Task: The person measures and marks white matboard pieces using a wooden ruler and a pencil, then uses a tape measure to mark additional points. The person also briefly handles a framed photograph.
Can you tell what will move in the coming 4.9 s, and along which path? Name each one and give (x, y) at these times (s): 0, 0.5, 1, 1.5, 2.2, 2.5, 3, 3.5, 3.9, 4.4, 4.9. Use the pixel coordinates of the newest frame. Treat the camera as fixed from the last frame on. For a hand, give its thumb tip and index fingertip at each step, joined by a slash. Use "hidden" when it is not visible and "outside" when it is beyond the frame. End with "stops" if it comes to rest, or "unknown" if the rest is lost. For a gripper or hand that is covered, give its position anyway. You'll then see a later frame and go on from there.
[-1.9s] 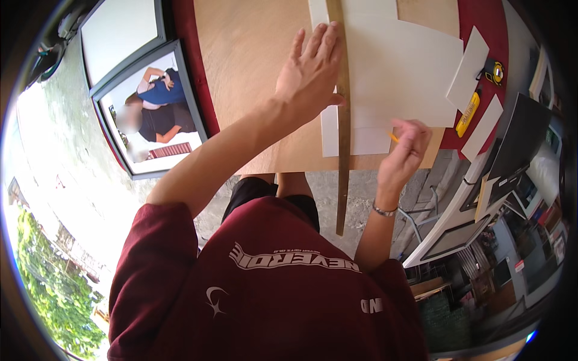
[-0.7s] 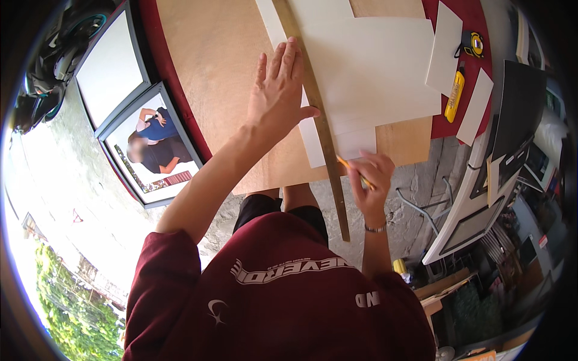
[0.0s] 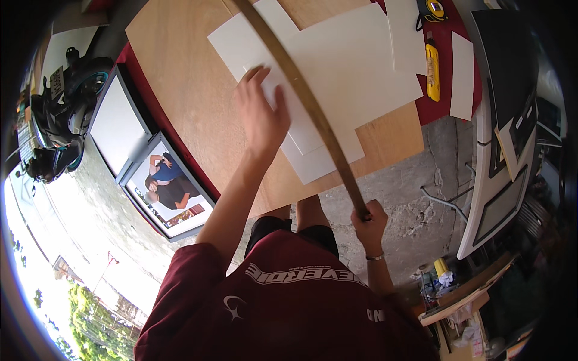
long wooden ruler: (305, 95) (418, 86) (337, 87) (300, 97) (290, 114) (292, 114) (290, 108) (291, 103) (292, 103) (292, 106) (285, 110)
orange pencil: hidden hidden hidden hidden (314, 171) (318, 172) (322, 176) (326, 177) (326, 178) (328, 177) (383, 136)
white matboard sheet: (348, 74) (337, 80) (315, 82) (316, 77) stops
left hand: (280, 88)/(266, 67) (328, 39)/(309, 30) (271, 93)/(276, 95) (249, 73)/(240, 61) (258, 68)/(252, 59) (262, 65)/(254, 57) (293, 119)/(269, 71) (300, 123)/(267, 65) (300, 123)/(269, 66) (299, 122)/(265, 64) (295, 114)/(263, 66)
right hand: (354, 211)/(363, 215) (392, 205)/(397, 216) (356, 212)/(365, 220) (341, 202)/(349, 208) (311, 159)/(318, 143) (312, 161)/(319, 143) (313, 161)/(319, 146) (316, 163)/(321, 146) (317, 163)/(321, 146) (317, 164)/(322, 146) (404, 133)/(382, 121)

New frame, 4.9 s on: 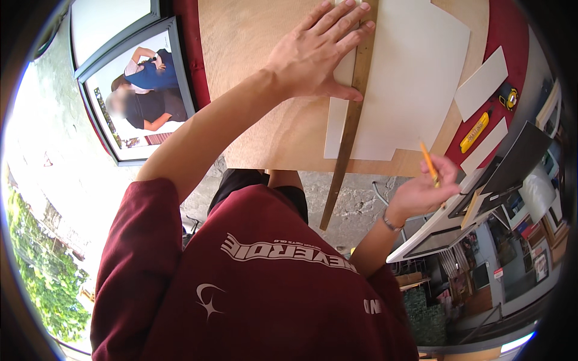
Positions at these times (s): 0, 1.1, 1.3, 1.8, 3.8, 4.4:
long wooden ruler: (360, 79) (355, 79) (352, 78) (329, 38) (356, 102) (362, 77)
orange pencil: (430, 165) (363, 156) (379, 224) hidden (349, 176) (342, 146)
left hand: (366, 90)/(369, 22) (351, 97)/(366, 26) (352, 96)/(363, 22) (340, 41)/(342, 15) (349, 32)/(362, 35) (344, 31)/(351, 32)
right hand: (451, 179)/(434, 152) (356, 149)/(362, 139) (374, 201)/(378, 199) (320, 185)/(331, 189) (343, 158)/(368, 155) (339, 134)/(358, 126)

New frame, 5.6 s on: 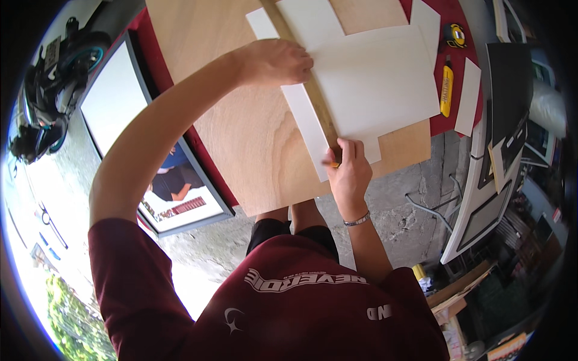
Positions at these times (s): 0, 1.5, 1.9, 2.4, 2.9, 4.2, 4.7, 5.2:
long wooden ruler: (317, 99) (327, 112) (328, 109) (327, 112) (326, 114) (392, 101) (453, 86) (412, 62)
orange pencil: (333, 164) (340, 168) (340, 169) (382, 105) (330, 68) hidden hidden hidden
white matboard sheet: (370, 83) (370, 83) (370, 83) (370, 83) (370, 83) (382, 87) (369, 84) (181, 152)
left hand: (289, 73)/(292, 69) (308, 73)/(301, 67) (323, 122)/(306, 93) (329, 129)/(309, 76) (328, 128)/(308, 75) (367, 87)/(353, 30) (372, 56)/(351, 31) (147, 182)/(151, 183)
right hand: (331, 151)/(341, 142) (335, 152)/(345, 140) (335, 154)/(344, 141) (377, 97)/(366, 91) (322, 68)/(320, 59) (391, 203)/(398, 207) (406, 206)/(407, 211) (399, 184)/(402, 188)

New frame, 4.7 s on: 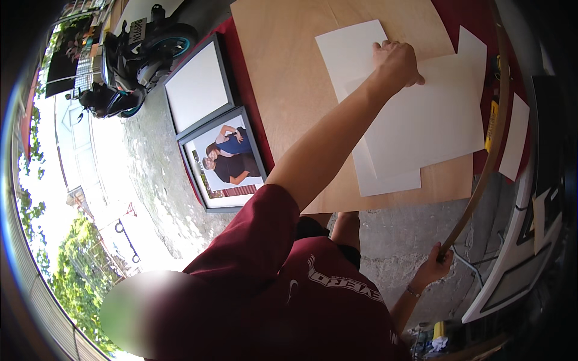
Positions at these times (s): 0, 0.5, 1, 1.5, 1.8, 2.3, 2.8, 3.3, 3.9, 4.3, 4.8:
long wooden ruler: (501, 122) (462, 93) hidden hidden hidden hidden hidden hidden hidden hidden hidden
orange pencil: hidden hidden hidden hidden hidden hidden (252, 85) (224, 81) (162, 81) (152, 55) outside
white matboard sheet: (417, 113) (247, 146) (243, 164) stops
white matboard sheet: (196, 88) (196, 88) (196, 88) (196, 88) (196, 88) (196, 93) (200, 94) (184, 96) (187, 108) (162, 105) outside
black picture frame: (197, 88) (197, 88) (197, 88) (197, 88) (196, 94) (198, 93) (204, 93) (190, 95) (196, 95) (204, 96) (213, 90)
left hand: (420, 85)/(402, 60) (210, 162)/(213, 164) (193, 170)/(193, 171) (171, 89)/(166, 83) (172, 88)/(169, 84) (173, 88)/(169, 84) (175, 102)/(175, 105) (161, 104)/(168, 101) (163, 102)/(168, 97) (170, 98)/(174, 95) (177, 101)/(175, 101)
right hand: (439, 243)/(440, 249) (438, 220)/(441, 225) (426, 160)/(436, 151) (225, 102)/(228, 87) (232, 93)/(238, 80) (233, 89)/(243, 78) (240, 87)/(252, 76) (215, 83)/(219, 72) (161, 85)/(162, 80) (139, 86)/(142, 81) outside

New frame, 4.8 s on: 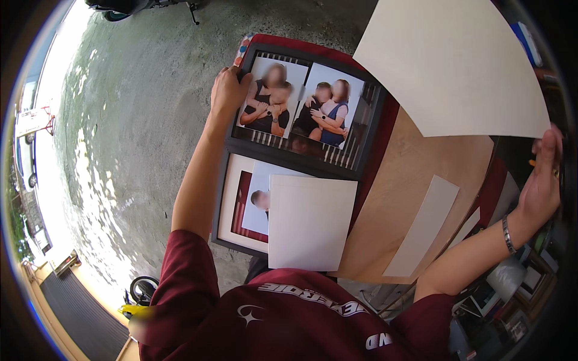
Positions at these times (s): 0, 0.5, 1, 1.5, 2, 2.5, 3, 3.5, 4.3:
long wooden ruler: hidden (443, 254) (443, 254) (451, 246) (426, 225) (422, 235) (416, 238) (415, 239) (422, 238)
orange pencil: (542, 166) (500, 292) hidden hidden hidden hidden (389, 273) stops
white matboard sheet: (456, 68) (499, 222) (430, 240) (426, 237) (435, 237) stops
black picture frame: (303, 105) (332, 115) stops
left hand: (251, 75)/(241, 70) (431, 188)/(426, 199) (407, 234)/(407, 230) (403, 231)/(396, 232) (411, 224)/(404, 223) (428, 200)/(432, 199) (430, 208)/(427, 196) (423, 198)/(424, 195) (414, 241)/(430, 209)
right hand: (544, 135)/(542, 119) (511, 285)/(509, 278) (411, 288)/(416, 285) (397, 292)/(399, 295) (368, 290)/(372, 294) (377, 287)/(384, 288) (388, 265)/(400, 261) stops

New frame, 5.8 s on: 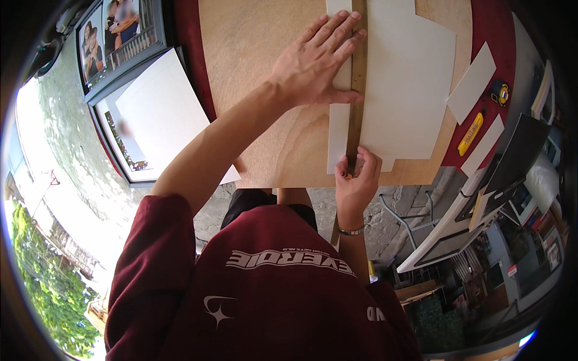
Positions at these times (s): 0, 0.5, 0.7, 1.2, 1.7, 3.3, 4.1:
long wooden ruler: (358, 88) (358, 87) (358, 86) (358, 86) (357, 92) (341, 67) (438, 130)
orange pencil: (350, 176) (351, 175) (351, 174) (376, 119) (403, 43) (347, 209) hidden
white matboard sheet: (405, 87) (405, 87) (405, 87) (405, 87) (405, 87) (405, 87) (372, 80)
left hand: (363, 99)/(365, 31) (363, 99)/(365, 31) (363, 99)/(366, 31) (362, 99)/(366, 33) (358, 103)/(363, 31) (349, 69)/(357, 52) outside
right hand: (345, 159)/(360, 148) (344, 160)/(360, 149) (344, 160)/(361, 149) (397, 164)/(397, 157) (402, 38)/(396, 29) (337, 203)/(345, 205) (372, 225)/(377, 233)

